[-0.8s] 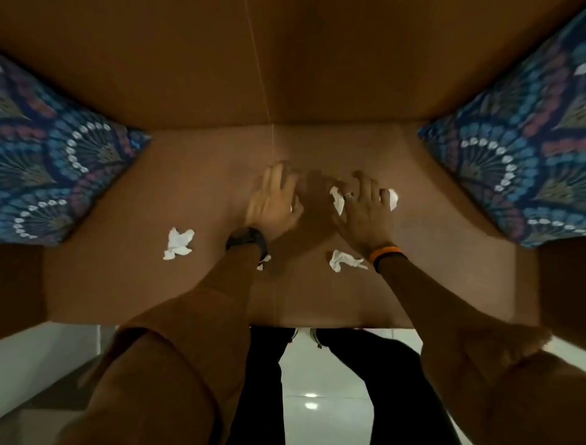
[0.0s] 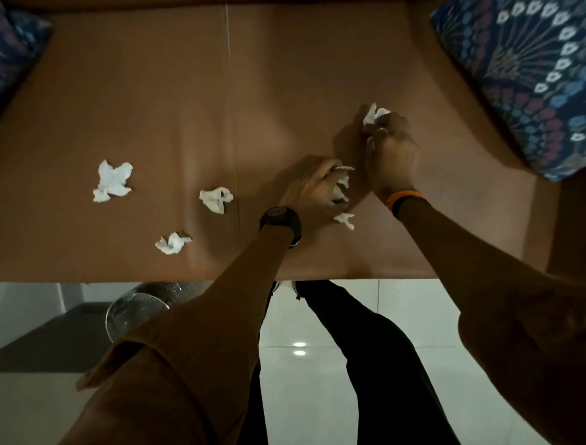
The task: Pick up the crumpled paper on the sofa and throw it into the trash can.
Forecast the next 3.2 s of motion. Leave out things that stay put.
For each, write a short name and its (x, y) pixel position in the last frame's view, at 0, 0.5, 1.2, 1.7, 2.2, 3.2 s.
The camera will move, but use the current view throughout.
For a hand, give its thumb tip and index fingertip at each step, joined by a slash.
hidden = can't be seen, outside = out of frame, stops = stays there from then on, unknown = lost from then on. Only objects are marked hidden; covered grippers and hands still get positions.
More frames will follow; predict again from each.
crumpled white paper: (113, 181) (113, 181) (113, 181) (113, 181) (144, 173) (140, 316)
small crumpled white paper: (172, 243) (172, 243) (172, 243) (172, 243) (203, 217) (146, 309)
crumpled white paper: (216, 199) (216, 199) (216, 199) (216, 199) (221, 195) (151, 299)
twisted white paper: (342, 197) (250, 255) (132, 320) hidden hidden hidden
crumpled white paper: (370, 138) (280, 238) (154, 323) hidden hidden hidden
crumpled white paper: (375, 116) (263, 225) (128, 318) hidden hidden hidden
left hand: (346, 200)/(348, 171) (243, 249)/(254, 242) (146, 317)/(137, 307) (115, 294)/(105, 278) (131, 188)/(128, 171) (142, 324)/(131, 314)
right hand: (378, 138)/(373, 137) (282, 240)/(278, 234) (154, 326)/(145, 310) (146, 279)/(139, 269) (205, 218)/(200, 203) (153, 323)/(148, 315)

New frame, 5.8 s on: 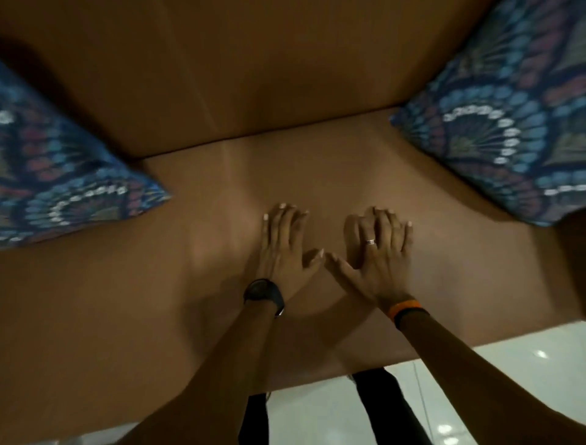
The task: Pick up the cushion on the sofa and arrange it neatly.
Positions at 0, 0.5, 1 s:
blue floral cushion: (508, 119) outside (425, 32)
left hand: (321, 254)/(303, 213) (523, 106)/(456, 32) (382, 149)/(312, 92)

